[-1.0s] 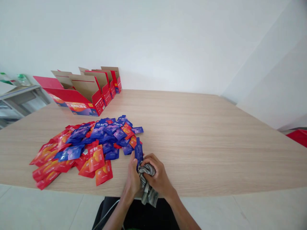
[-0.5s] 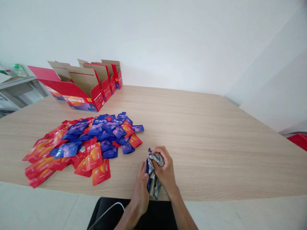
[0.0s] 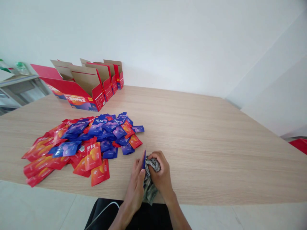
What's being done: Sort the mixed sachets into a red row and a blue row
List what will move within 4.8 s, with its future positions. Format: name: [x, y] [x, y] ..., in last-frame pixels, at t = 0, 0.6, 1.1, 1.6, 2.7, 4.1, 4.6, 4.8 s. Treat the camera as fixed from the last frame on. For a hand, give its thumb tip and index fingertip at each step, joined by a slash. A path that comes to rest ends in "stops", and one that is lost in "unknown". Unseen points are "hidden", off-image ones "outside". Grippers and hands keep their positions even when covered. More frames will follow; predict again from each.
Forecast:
blue sachet: [144, 162] [144, 169] [147, 160] [148, 158] [149, 166] [102, 144] [85, 133] [87, 134]
grey striped cloth: [151, 178] [163, 169] [152, 173] [152, 170] [155, 170] [235, 172] stops
left hand: [143, 168]/[143, 157] [141, 159]/[147, 155] [144, 161]/[149, 161] [144, 158]/[149, 157] [145, 163]/[150, 161] [103, 141]/[94, 133] [86, 130]/[76, 122] [87, 131]/[83, 125]
right hand: [150, 166]/[148, 162] [167, 158]/[166, 154] [149, 164]/[146, 161] [150, 163]/[148, 159] [157, 159]/[154, 155] [214, 163]/[214, 178] [177, 172]/[176, 173] [174, 176]/[172, 177]

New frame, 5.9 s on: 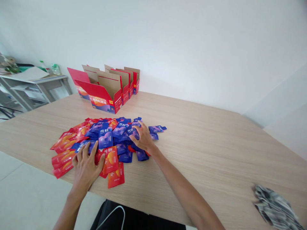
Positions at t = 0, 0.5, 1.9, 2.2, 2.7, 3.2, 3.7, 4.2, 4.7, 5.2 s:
blue sachet: [106, 137] [106, 137] [117, 135] [124, 132] hidden hidden hidden hidden hidden hidden
pile of red and blue sachets: [106, 142] [106, 142] [111, 140] [114, 137] [116, 136] [117, 133] [125, 137] [140, 135] [154, 135] [158, 134]
left hand: [102, 152]/[97, 141] [105, 151]/[102, 140] [112, 149]/[112, 139] [120, 144]/[122, 135] [100, 139]/[96, 131] unknown
right hand: [129, 136]/[131, 127] [121, 138]/[123, 129] [115, 137]/[122, 126] [124, 134]/[129, 124] [121, 141]/[124, 128] [116, 134]/[125, 122] [123, 134]/[131, 124] [140, 135]/[145, 125] [155, 135]/[158, 125] [151, 135]/[152, 126]

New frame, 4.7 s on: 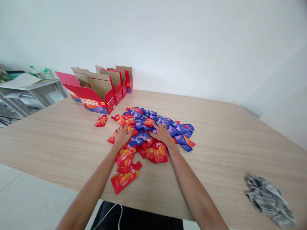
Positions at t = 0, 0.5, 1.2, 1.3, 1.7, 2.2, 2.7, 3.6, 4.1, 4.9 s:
pile of red and blue sachets: [148, 134] [150, 132] [152, 134] [155, 134] [166, 131] [170, 131] [168, 129] stops
red sachet: [125, 180] [125, 180] [138, 166] [142, 164] [158, 161] [156, 164] [138, 176] [90, 158] [89, 158] [84, 159]
red sachet: hidden hidden hidden hidden hidden hidden [150, 156] [143, 157] [124, 166] [94, 161]
left hand: [131, 129]/[127, 124] [125, 143]/[122, 134] [139, 165]/[137, 149] [142, 166]/[141, 149] [159, 166]/[158, 147] [153, 168]/[151, 152] [131, 184]/[133, 173] [88, 164]/[83, 160] [90, 162]/[91, 155] [94, 165]/[95, 156]
right hand: [149, 133]/[152, 123] [144, 133]/[145, 124] [125, 140]/[127, 130] [129, 139]/[130, 130] [146, 137]/[146, 129] [154, 131]/[151, 130] [153, 142]/[149, 140] [141, 160]/[138, 150] [124, 177]/[119, 169] [99, 174]/[102, 163]

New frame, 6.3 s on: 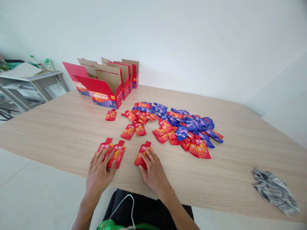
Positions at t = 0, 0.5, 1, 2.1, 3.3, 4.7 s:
red sachet: [143, 156] [125, 156] [122, 156] stops
red sachet: hidden hidden [163, 137] [163, 138] [160, 150] [134, 158]
left hand: [113, 160]/[114, 151] [112, 160]/[114, 151] [110, 160]/[112, 151] [123, 177]/[127, 181] [120, 176]/[126, 178] [121, 175]/[126, 178]
right hand: [140, 165]/[140, 154] [122, 168]/[122, 156] [117, 169]/[119, 156] [159, 151]/[158, 143] [161, 154]/[161, 144] [148, 142]/[151, 132]

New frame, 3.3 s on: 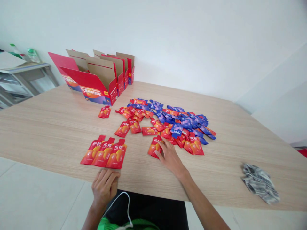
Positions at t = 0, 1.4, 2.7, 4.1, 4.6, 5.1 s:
red sachet: [155, 148] [129, 156] stops
red sachet: [150, 131] [148, 131] [141, 158] stops
left hand: [114, 175]/[120, 177] [115, 174]/[120, 177] [114, 174]/[120, 177] [136, 179]/[144, 165] [134, 175]/[142, 170] [133, 176]/[142, 170]
right hand: [156, 151]/[156, 142] [143, 139]/[147, 130] [143, 173]/[137, 159] [142, 155]/[136, 146] [141, 163]/[138, 160] [141, 163]/[137, 160]

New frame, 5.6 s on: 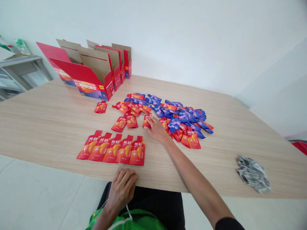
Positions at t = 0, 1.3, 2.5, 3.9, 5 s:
red sachet: [147, 121] [150, 153] stops
red sachet: [132, 121] [132, 121] [132, 123] [126, 171] hidden
left hand: [133, 177]/[139, 177] [134, 175]/[139, 176] [133, 174]/[139, 174] [126, 164]/[126, 161] unknown
right hand: [145, 127]/[145, 119] [147, 166]/[144, 152] [130, 129]/[132, 119] [142, 173]/[136, 171] [116, 165]/[117, 181]

